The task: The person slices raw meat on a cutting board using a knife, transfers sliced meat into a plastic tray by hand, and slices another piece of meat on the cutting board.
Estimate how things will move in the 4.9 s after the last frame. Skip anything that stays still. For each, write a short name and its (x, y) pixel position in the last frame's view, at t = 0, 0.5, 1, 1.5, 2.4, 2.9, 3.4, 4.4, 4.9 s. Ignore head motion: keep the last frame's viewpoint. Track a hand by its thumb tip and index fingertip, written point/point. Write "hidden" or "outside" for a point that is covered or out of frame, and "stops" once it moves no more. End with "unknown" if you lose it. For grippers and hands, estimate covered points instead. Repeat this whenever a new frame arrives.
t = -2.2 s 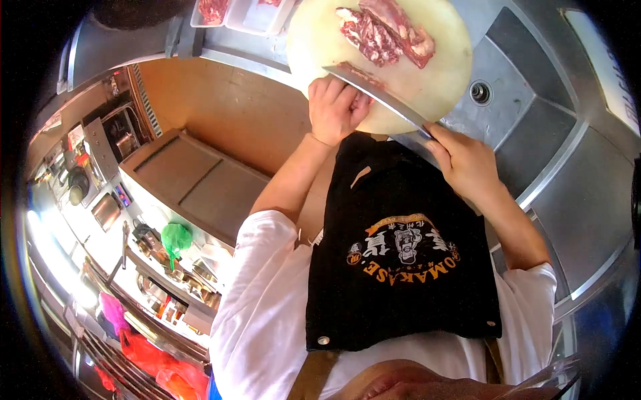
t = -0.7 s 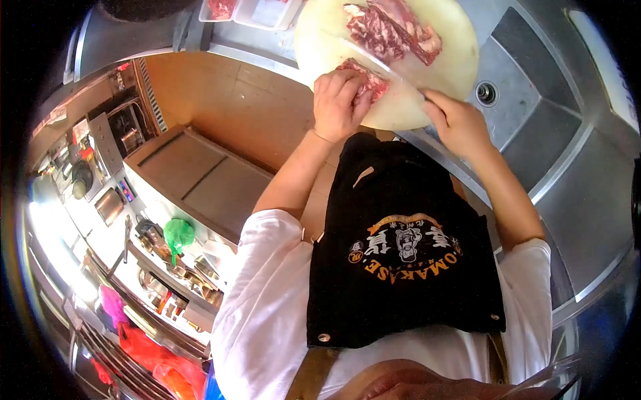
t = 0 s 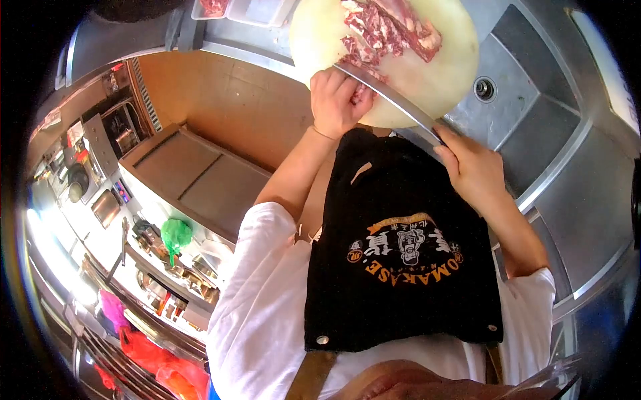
steel cleaver with black handle: (393, 97) (389, 87) (388, 71) (374, 88) (334, 53) (364, 49) (346, 74) (376, 78) (376, 95)
right hand: (438, 150)/(437, 126) (429, 128)/(425, 113) (425, 104)/(422, 93) (419, 132)/(417, 115) (374, 82)/(372, 72) (413, 90)/(409, 77) (397, 115)/(393, 98) (412, 114)/(410, 102) (427, 144)/(423, 123)

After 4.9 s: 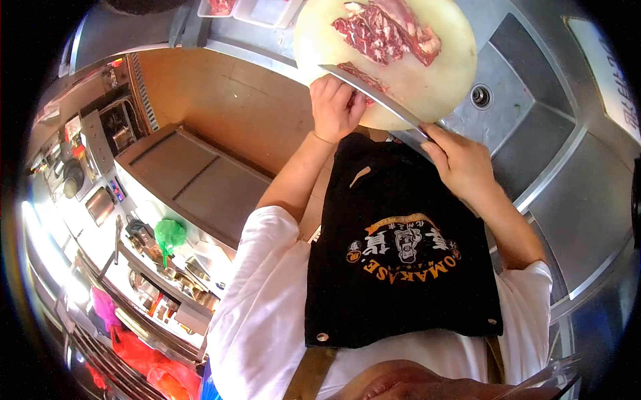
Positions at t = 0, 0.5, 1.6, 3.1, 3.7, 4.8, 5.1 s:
steel cleaver with black handle: (379, 97) (378, 94) (378, 92) (377, 71) (348, 78) (387, 76) (378, 103)
right hand: (427, 146)/(423, 125) (417, 134)/(415, 119) (418, 130)/(415, 113) (416, 102)/(413, 90) (390, 115)/(389, 103) (424, 106)/(421, 96) (424, 150)/(420, 132)

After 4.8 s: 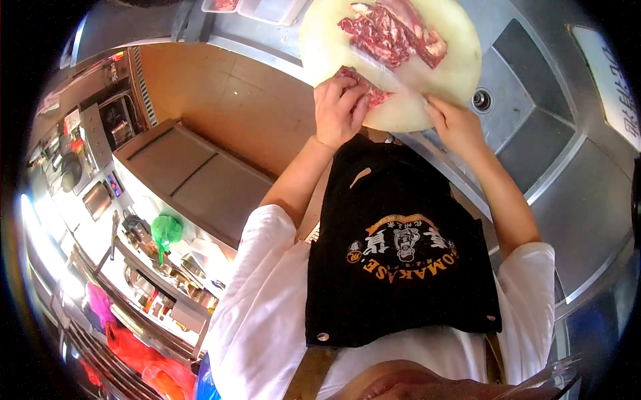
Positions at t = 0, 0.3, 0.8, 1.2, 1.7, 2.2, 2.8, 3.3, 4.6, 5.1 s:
steel cleaver with black handle: (391, 77) (382, 103) (383, 102) (384, 101) (390, 86) (382, 107) (355, 82) (362, 80) (358, 86) (378, 93)
right hand: (427, 108)/(425, 98) (427, 152)/(423, 134) (421, 144)/(417, 131) (420, 143)/(418, 127) (431, 122)/(428, 109) (426, 156)/(422, 138) (394, 119)/(391, 105) (398, 116)/(391, 99) (398, 126)/(394, 112) (411, 133)/(408, 117)

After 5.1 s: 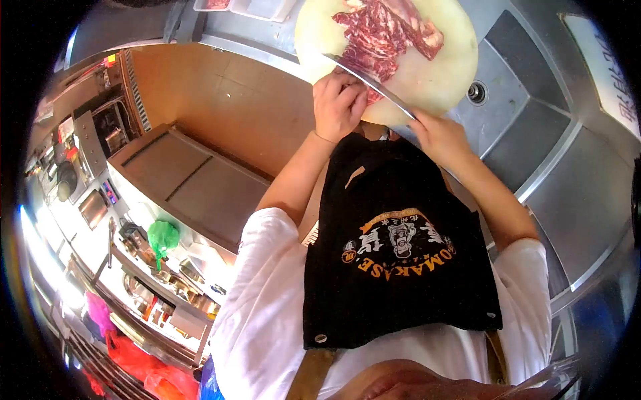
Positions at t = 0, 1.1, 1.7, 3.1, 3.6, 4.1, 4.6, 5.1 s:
steel cleaver with black handle: (375, 85) (375, 97) (355, 74) (376, 98) (382, 94) (376, 104) (367, 96) (337, 69)
right hand: (410, 124)/(406, 109) (412, 139)/(408, 121) (391, 107)/(387, 93) (413, 142)/(410, 124) (417, 129)/(416, 114) (418, 152)/(417, 132) (409, 137)/(406, 119) (376, 99)/(376, 89)

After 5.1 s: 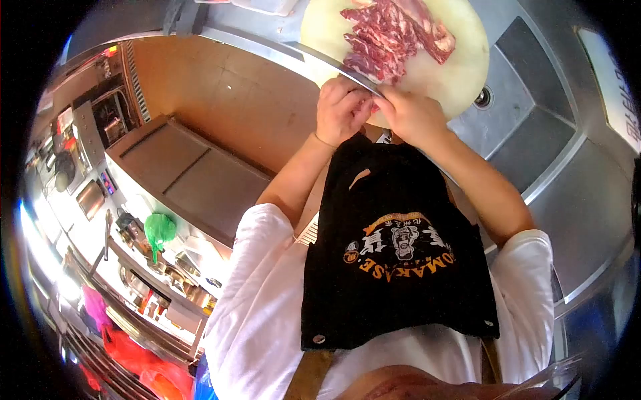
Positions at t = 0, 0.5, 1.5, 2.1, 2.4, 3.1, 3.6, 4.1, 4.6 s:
steel cleaver with black handle: (343, 69) (376, 71) (387, 109) (394, 93) (394, 74) (461, 101) (412, 79) outside (395, 24)
pile of raw meat slices: (380, 41) (380, 41) (380, 41) (380, 41) (380, 41) (387, 31) (388, 24) outside outside
left hand: (368, 101)/(369, 93) (369, 101)/(367, 92) (369, 103)/(367, 97) (372, 103)/(372, 97) (370, 102)/(368, 93) (410, 36)/(346, 24) (412, 24)/(360, 6) outside outside
right hand: (381, 102)/(382, 91) (415, 115)/(413, 103) (424, 153)/(423, 135) (437, 124)/(438, 115) (434, 117)/(431, 103) (477, 139)/(467, 143) (427, 115)/(419, 121) (355, 36)/(350, 37) (417, 81)/(411, 76)

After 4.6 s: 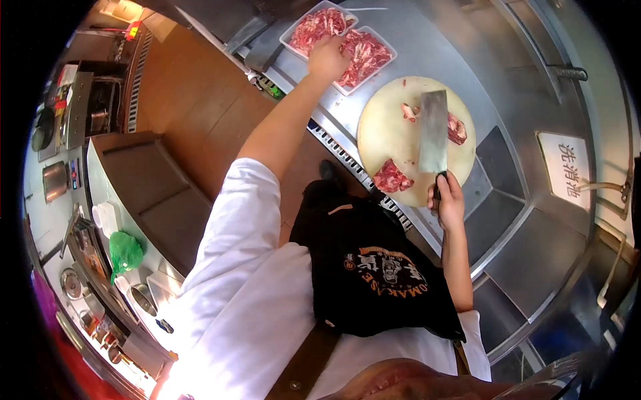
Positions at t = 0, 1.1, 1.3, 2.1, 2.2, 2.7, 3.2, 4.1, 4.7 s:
steel cleaver with black handle: (434, 135) (439, 180) (440, 175) (438, 174) (437, 174) (418, 183) (419, 181) (416, 182) (426, 169)
small chunk of raw meat: (392, 178) (392, 178) (392, 178) (398, 167) stops
fatty scrap of raw meat: (410, 112) (378, 85) hidden hidden hidden hidden hidden hidden hidden
left hand: (346, 54)/(344, 39) (370, 86)/(368, 79) (350, 99)/(348, 89) (403, 179)/(412, 155) (404, 178)/(410, 156) (404, 175)/(410, 168) (405, 176)/(412, 169) (409, 174)/(415, 170) (404, 179)/(409, 170)
right hand: (440, 175)/(433, 171) (444, 218)/(442, 207) (442, 221)/(445, 205) (446, 212)/(443, 202) (445, 213)/(444, 202) (435, 228)/(435, 212) (434, 226)/(435, 211) (429, 220)/(431, 204) (436, 209)/(436, 199)

